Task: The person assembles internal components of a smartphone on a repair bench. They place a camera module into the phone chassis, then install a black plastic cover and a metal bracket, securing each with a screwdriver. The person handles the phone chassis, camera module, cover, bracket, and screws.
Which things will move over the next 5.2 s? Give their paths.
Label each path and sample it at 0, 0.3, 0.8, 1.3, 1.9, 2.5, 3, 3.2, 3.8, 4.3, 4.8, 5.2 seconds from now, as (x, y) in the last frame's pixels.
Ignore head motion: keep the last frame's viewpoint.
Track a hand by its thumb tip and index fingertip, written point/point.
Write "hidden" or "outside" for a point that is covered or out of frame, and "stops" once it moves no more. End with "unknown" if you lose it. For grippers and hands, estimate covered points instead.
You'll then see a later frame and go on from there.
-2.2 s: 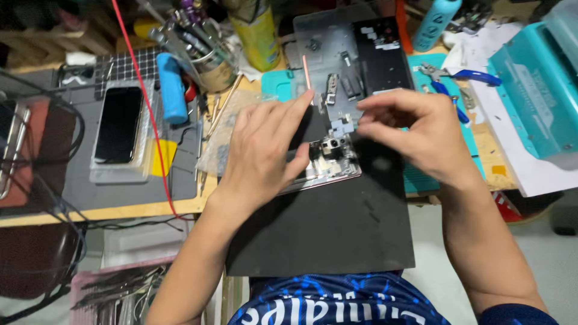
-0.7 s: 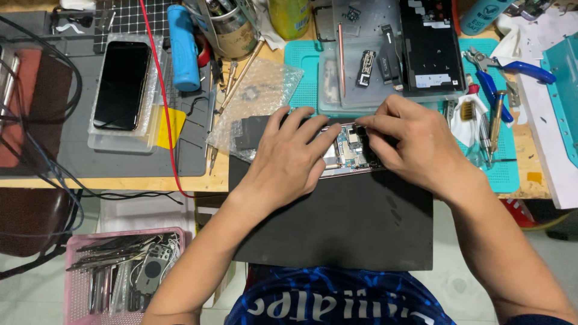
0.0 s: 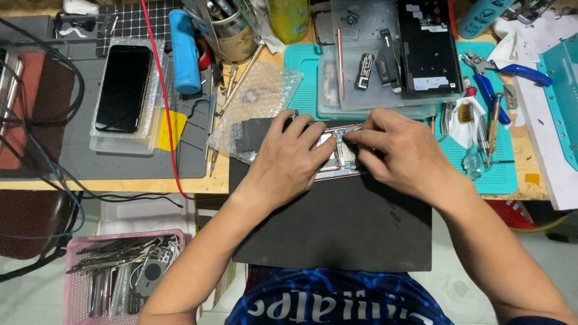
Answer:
black cover with metal bracket: (255, 135) (255, 135) (255, 135) (243, 136) (281, 135) (318, 150) (328, 156) (326, 159) (312, 152) (292, 147) (277, 130) (277, 106)
left hand: (320, 153)/(330, 139) (318, 151)/(331, 138) (322, 149)/(330, 139) (311, 153)/(314, 110) (279, 157)/(273, 99) (317, 169)/(317, 115) (326, 175)/(328, 126) (323, 181)/(325, 130) (309, 173)/(305, 126) (293, 168)/(283, 124) (278, 147)/(265, 103) (276, 123)/(264, 86)
right hand: (360, 151)/(350, 136) (357, 154)/(345, 137) (354, 160)/(343, 140) (358, 163)/(346, 145) (360, 156)/(346, 136) (397, 129)/(388, 113) (366, 145)/(355, 126) (373, 144)/(362, 126) (381, 139)/(370, 120) (382, 136)/(372, 121) (389, 125)/(382, 111) (388, 127)/(387, 113)

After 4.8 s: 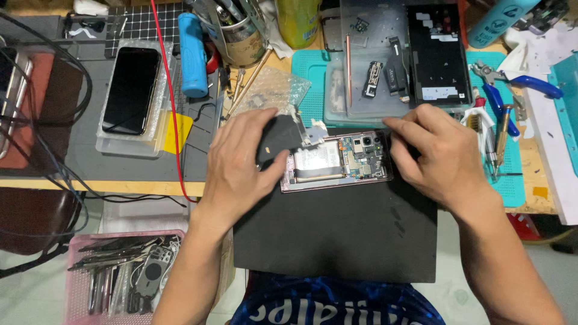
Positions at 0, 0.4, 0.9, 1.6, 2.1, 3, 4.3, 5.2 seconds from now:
open smartphone chassis: (336, 161) (336, 161) (336, 161) (336, 161) (336, 161) (336, 161) (342, 166) (304, 157)
black cover with metal bracket: (283, 136) (284, 112) (277, 114) (266, 117) stops
black phone back panel: (437, 54) (437, 54) (437, 54) (433, 45) (439, 42) (448, 40) (432, 34) (436, 45)
black flex ribbon cable: (396, 70) (396, 70) (396, 70) (396, 70) (396, 70) (396, 70) (396, 70) (372, 49)
left hand: (284, 153)/(272, 109) (282, 129)/(271, 92) (324, 114)/(322, 76) (405, 67)/(418, 13) (405, 57)/(423, 10) (405, 62)/(465, 10) (329, 194)/(334, 140) (281, 147)/(283, 132)
right hand: (396, 133)/(389, 120) (395, 136)/(394, 121) (431, 100)/(446, 78) (404, 89)/(461, 32) (420, 80)/(465, 28) (432, 76)/(468, 29) (402, 80)/(424, 50) (378, 56)/(389, 46)

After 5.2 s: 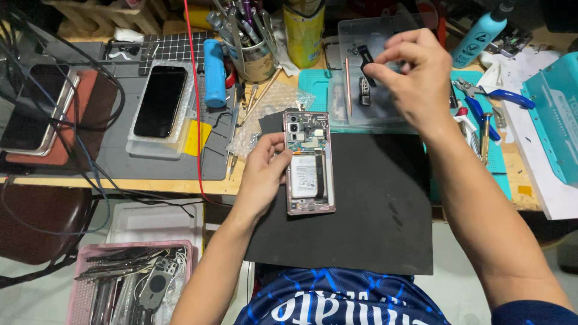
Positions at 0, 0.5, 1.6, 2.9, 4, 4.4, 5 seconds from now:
black flex ribbon cable: (368, 67) (358, 111) (347, 146) (347, 147) (354, 147) (356, 146) (321, 172)
left hand: (289, 153)/(290, 141) (286, 158)/(273, 128) (298, 170)/(285, 139) (342, 151)/(337, 135) (431, 176)/(430, 167) (351, 192)/(359, 175) (322, 197)/(309, 154)
right hand: (373, 73)/(381, 65) (362, 114)/(369, 114) (347, 146)/(349, 148) (361, 169)/(362, 159) (450, 175)/(450, 166) (370, 170)/(372, 163) (333, 194)/(335, 170)

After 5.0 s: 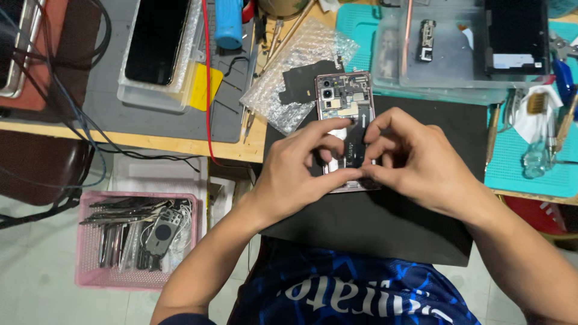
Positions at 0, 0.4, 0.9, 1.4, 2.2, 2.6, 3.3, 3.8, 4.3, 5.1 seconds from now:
black cover with metal bracket: (304, 81) (304, 81) (304, 81) (304, 81) (304, 81) (304, 81) (304, 81) (304, 81) (304, 81) (321, 69)
black flex ribbon cable: (356, 144) (354, 152) (359, 156) (352, 149) (347, 151) (349, 151) (350, 155) (352, 157) (346, 153) (345, 155)
left hand: (354, 175)/(346, 122) (350, 178)/(348, 134) (349, 178)/(352, 134) (348, 170)/(347, 130) (338, 153)/(339, 123) (340, 171)/(337, 143) (349, 188)/(347, 148) (356, 202)/(347, 149) (347, 185)/(339, 137) (307, 78)/(307, 53)
right hand: (365, 169)/(371, 142) (365, 184)/(369, 160) (371, 193)/(363, 178) (368, 203)/(358, 188) (372, 205)/(359, 189) (371, 189)/(364, 169) (365, 144)/(347, 118) (367, 143)/(347, 119) (362, 138)/(343, 117) (361, 136)/(343, 117)

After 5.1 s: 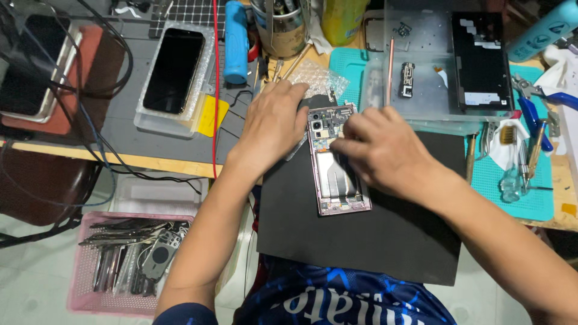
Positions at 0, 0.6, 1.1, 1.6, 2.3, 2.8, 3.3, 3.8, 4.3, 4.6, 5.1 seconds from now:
open smartphone chassis: (338, 161) (338, 161) (338, 161) (338, 161) (338, 161) (338, 161) (341, 169) (373, 176) (387, 174) (378, 182) (378, 182)
black cover with metal bracket: (316, 102) (312, 101) (306, 91) (314, 86) (312, 87) (286, 90) (286, 90) (286, 90) (286, 90) (286, 90) (318, 81)
left hand: (303, 109)/(304, 88) (298, 93)/(301, 86) (291, 76)/(293, 71) (300, 64)/(302, 57) (306, 68)/(308, 57) (330, 125)/(294, 80) (359, 187)/(325, 106) (379, 205)/(374, 126) (414, 194)/(391, 115) (381, 112)/(363, 84) (317, 72)/(310, 52)
right hand: (352, 161)/(336, 144) (303, 137)/(332, 101) (307, 130)/(327, 95) (340, 113)/(341, 102) (349, 101)/(343, 94) (357, 100)/(341, 95) (356, 106)/(343, 96) (436, 40)/(434, 31) (424, 53)/(423, 42) (452, 70)/(453, 54) (428, 97)/(429, 84)

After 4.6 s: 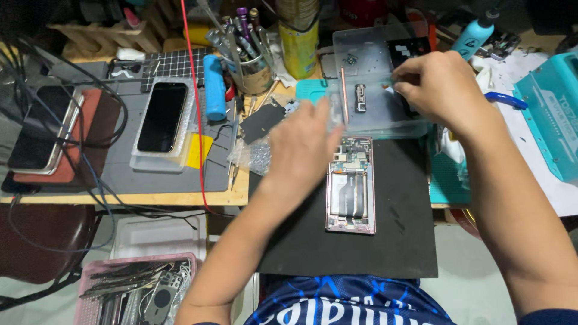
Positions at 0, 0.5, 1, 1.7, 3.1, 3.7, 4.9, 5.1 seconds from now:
black cover with metal bracket: (263, 121) (288, 110) (276, 118) (262, 117) (333, 152) (313, 159) (349, 181) (349, 184)
left hand: (343, 128)/(324, 107) (286, 102)/(278, 87) (279, 131)/(264, 99) (258, 123)/(246, 100) (327, 168)/(325, 166) (308, 159)/(295, 182) (339, 178)/(335, 179) (338, 179)/(334, 182)
right hand: (399, 86)/(397, 73) (381, 110)/(381, 100) (302, 119)/(298, 100) (297, 107)/(295, 96) (346, 166)/(343, 169) (358, 173)/(348, 172) (365, 174)/(367, 178) (364, 174)/(366, 177)

